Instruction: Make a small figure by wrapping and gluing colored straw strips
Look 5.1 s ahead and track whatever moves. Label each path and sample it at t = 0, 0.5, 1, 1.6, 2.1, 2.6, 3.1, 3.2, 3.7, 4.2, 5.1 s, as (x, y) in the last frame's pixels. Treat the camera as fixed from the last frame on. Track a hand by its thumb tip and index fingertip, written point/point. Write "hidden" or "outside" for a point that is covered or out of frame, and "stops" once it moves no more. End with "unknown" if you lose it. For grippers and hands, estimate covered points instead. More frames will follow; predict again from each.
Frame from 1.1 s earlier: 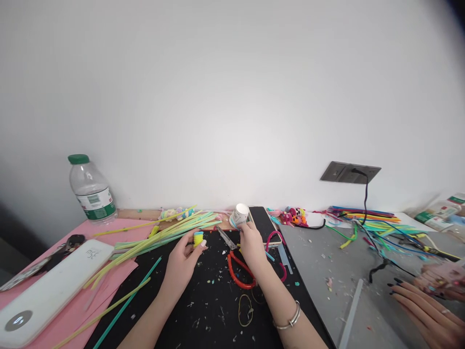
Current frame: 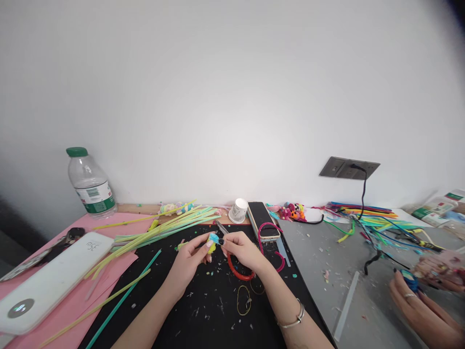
small yellow and blue figure: (212, 243) (213, 242) (213, 242) (213, 241) (212, 241) (211, 241) (211, 244) (212, 244) (221, 271) (222, 286) (206, 244)
light blue strip: (219, 244) (220, 243) (220, 244) (221, 242) (220, 243) (219, 243) (218, 243) (218, 243) (229, 263) (230, 269) (211, 240)
left hand: (212, 242)/(216, 233) (212, 241)/(216, 232) (211, 240)/(212, 238) (212, 242)/(212, 237) (213, 242)/(210, 238) (212, 241)/(208, 238) (211, 241)/(208, 238) (211, 241)/(209, 239) (223, 266)/(222, 263) (228, 281)/(227, 267) (207, 240)/(208, 235)
right hand: (221, 242)/(227, 257) (221, 242)/(226, 257) (221, 243)/(226, 258) (222, 241)/(227, 256) (223, 241)/(226, 256) (221, 242)/(225, 257) (221, 242)/(223, 257) (221, 243)/(225, 256) (225, 256)/(236, 262) (226, 254)/(223, 253) (220, 243)/(214, 247)

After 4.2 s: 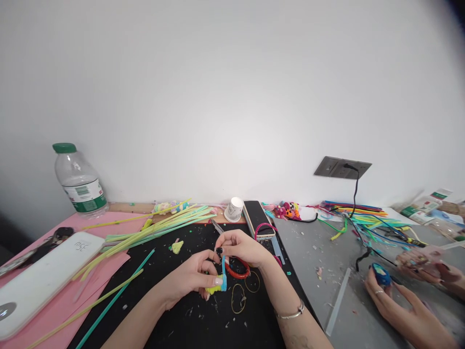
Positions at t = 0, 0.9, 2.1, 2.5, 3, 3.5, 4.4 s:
small yellow and blue figure: (217, 285) (200, 242) (211, 287) (209, 270) (202, 244) (205, 245) (206, 247)
light blue strip: (224, 268) (206, 238) (221, 275) (215, 262) (207, 240) stops
left hand: (222, 280)/(222, 265) (201, 239)/(203, 234) (216, 281)/(218, 264) (215, 265)/(215, 267) (202, 240)/(205, 237) (204, 244)/(210, 238) (207, 243)/(210, 240)
right hand: (221, 253)/(218, 251) (215, 242)/(209, 246) (217, 263)/(226, 265) (212, 250)/(216, 257) (216, 244)/(214, 252) (214, 246)/(216, 252) (216, 242)/(215, 248)

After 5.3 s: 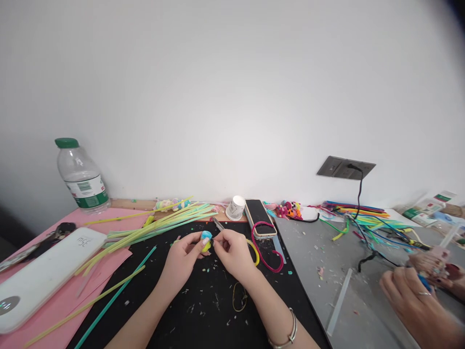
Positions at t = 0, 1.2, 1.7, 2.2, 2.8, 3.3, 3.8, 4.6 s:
small yellow and blue figure: (206, 241) (203, 241) (203, 241) (189, 232) (195, 233) (195, 234) (197, 234) (202, 239)
light blue strip: (209, 236) (207, 238) (206, 238) (194, 229) (195, 226) (195, 227) (197, 227) (208, 240)
left hand: (210, 241)/(209, 236) (204, 241)/(206, 238) (207, 240)/(206, 238) (191, 227)/(190, 227) (195, 230)/(197, 230) (196, 231)/(197, 231) (196, 231)/(198, 231) (203, 237)/(204, 233)
right hand: (216, 243)/(215, 249) (212, 247)/(209, 251) (214, 244)/(210, 250) (230, 227)/(217, 229) (223, 232)/(220, 226) (213, 248)/(215, 231) (214, 246)/(213, 237) (210, 248)/(206, 253)

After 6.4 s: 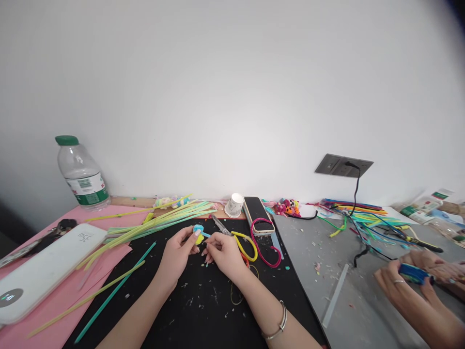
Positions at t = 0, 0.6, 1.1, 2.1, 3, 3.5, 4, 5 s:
pink hot glue gun: (427, 260) (427, 260) (427, 260) (427, 260) (427, 260) (288, 236) (289, 231) (289, 230)
right hand: (207, 247)/(206, 247) (202, 249)/(205, 246) (206, 243)/(210, 251) (217, 235)/(211, 234) (270, 232)/(262, 227) (300, 241)/(290, 228) (302, 241)/(297, 229) (298, 241)/(298, 230)

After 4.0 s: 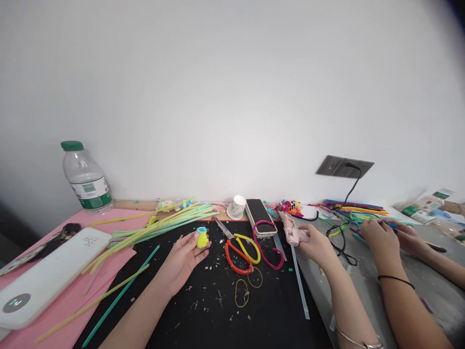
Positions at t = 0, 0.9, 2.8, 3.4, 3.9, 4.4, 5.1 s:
pink hot glue gun: (292, 233) (292, 231) hidden (239, 240) hidden hidden (294, 236)

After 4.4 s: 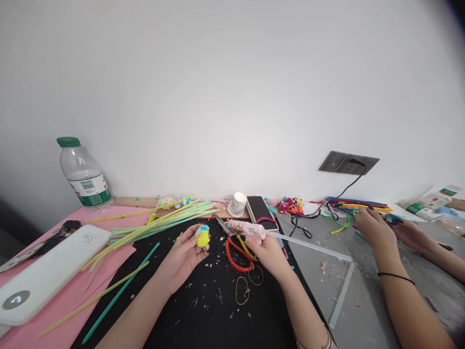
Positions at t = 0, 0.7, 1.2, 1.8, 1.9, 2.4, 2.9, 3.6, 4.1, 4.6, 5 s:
small yellow and blue figure: (203, 237) (206, 237) (207, 236) (211, 239) (211, 241) (212, 245) (212, 248) (211, 250) (213, 249) (215, 247) (217, 245)
light blue strip: (205, 229) (208, 230) (212, 239) (214, 234) (214, 234) (216, 237) (216, 239) (214, 241) (215, 240) (217, 238) (218, 237)
left hand: (203, 234)/(203, 226) (206, 234)/(206, 227) (209, 236)/(205, 228) (210, 236)/(212, 234) (210, 237)/(212, 236) (212, 240)/(213, 239) (213, 243)/(216, 242) (213, 244)/(216, 246) (214, 244)/(217, 243) (214, 242)/(214, 244) (215, 240)/(219, 240)

